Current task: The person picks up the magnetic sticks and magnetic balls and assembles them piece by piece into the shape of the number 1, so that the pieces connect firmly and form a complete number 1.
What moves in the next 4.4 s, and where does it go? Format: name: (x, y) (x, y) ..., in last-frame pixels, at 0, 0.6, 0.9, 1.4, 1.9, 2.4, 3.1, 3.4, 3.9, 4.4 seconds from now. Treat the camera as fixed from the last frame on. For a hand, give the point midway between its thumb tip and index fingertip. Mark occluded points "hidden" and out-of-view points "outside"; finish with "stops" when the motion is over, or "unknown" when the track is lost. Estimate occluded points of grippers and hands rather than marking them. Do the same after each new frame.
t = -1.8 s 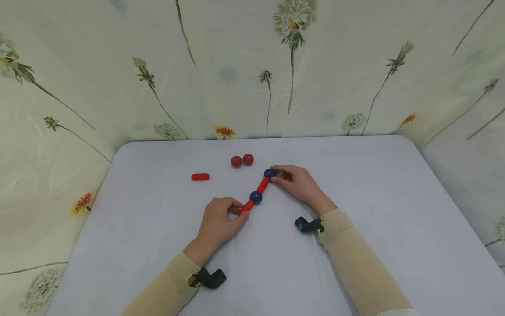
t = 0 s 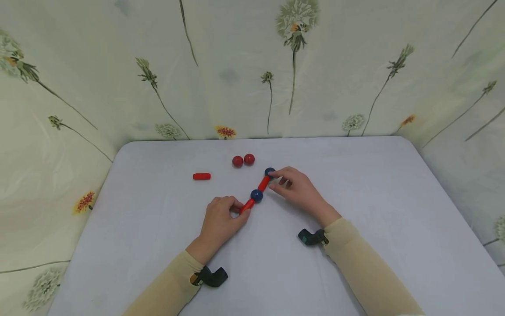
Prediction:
chain of blue balls and red sticks: (259, 191) (259, 191) (261, 189) (260, 189) (260, 188) (262, 187) (265, 183) stops
left hand: (256, 207) (256, 205) (257, 204) (258, 204) (258, 203) (258, 202) (257, 202) (250, 194) (242, 168) (244, 160)
right hand: (278, 180) (271, 191) (269, 192) (269, 193) (269, 192) (271, 190) (274, 186) stops

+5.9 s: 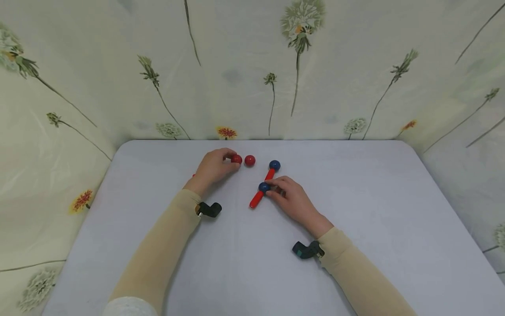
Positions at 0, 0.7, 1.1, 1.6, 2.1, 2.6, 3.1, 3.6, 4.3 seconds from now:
red magnetic ball: (237, 160) (231, 166) (232, 175) (232, 197) (233, 201) (239, 206) (244, 211) (245, 212) (248, 211)
left hand: (248, 160) (242, 166) (243, 176) (244, 196) (245, 199) (251, 205) (255, 210) (257, 212) (259, 210)

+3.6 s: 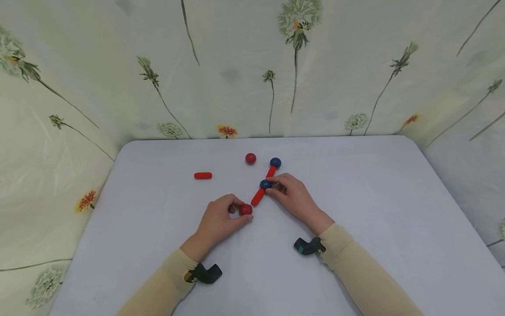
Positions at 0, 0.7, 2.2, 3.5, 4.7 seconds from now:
red magnetic ball: (246, 210) (249, 208) (251, 208) (252, 205) (257, 202)
left hand: (258, 209) (260, 208) (261, 208) (216, 174) (215, 175)
right hand: (276, 186) (276, 186) (277, 185) (279, 182) (282, 178)

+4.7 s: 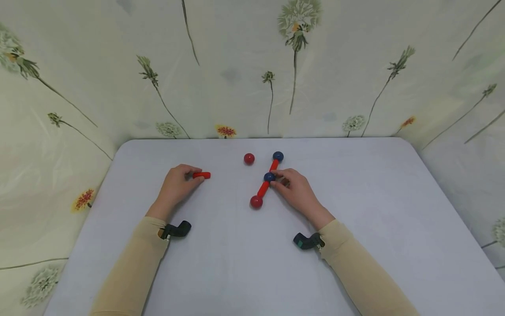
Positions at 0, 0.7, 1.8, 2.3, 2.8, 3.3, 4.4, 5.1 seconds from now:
red magnetic stick: (201, 175) (201, 178) (228, 203) (241, 211) (242, 211) stops
left hand: (213, 174) (215, 178) (241, 202) (252, 210) (255, 211) stops

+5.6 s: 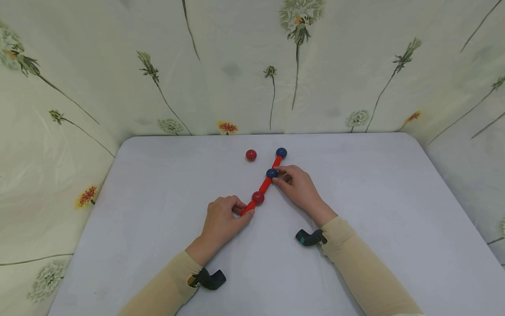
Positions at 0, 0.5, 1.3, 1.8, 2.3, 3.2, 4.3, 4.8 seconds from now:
red magnetic ball: (251, 155) (251, 155) (251, 155) (251, 155) (251, 155) (251, 155) (231, 165) (227, 182)
left hand: (259, 208) (259, 208) (245, 176) (249, 163) (256, 157) (262, 155) (243, 166) (239, 182)

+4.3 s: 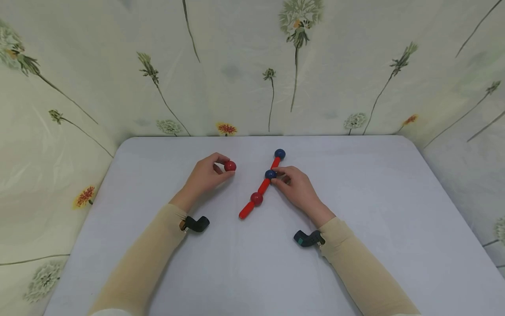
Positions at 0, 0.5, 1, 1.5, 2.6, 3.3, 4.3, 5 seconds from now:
chain of blue balls and red sticks: (271, 172) (272, 171) (271, 172) (271, 171) (271, 171) (271, 172) (268, 173) (256, 181)
red magnetic stick: (246, 211) (246, 210) (247, 210) (246, 210) (246, 209) (248, 211) (251, 216) (255, 226)
red magnetic ball: (230, 166) (226, 183) (227, 203) (229, 215) (235, 221) (239, 225) (244, 232) (253, 244)
left hand: (242, 167) (238, 183) (239, 202) (240, 214) (247, 221) (251, 224) (254, 231) (261, 243)
right hand: (282, 175) (282, 175) (283, 175) (282, 175) (283, 175) (282, 176) (279, 176) (269, 180)

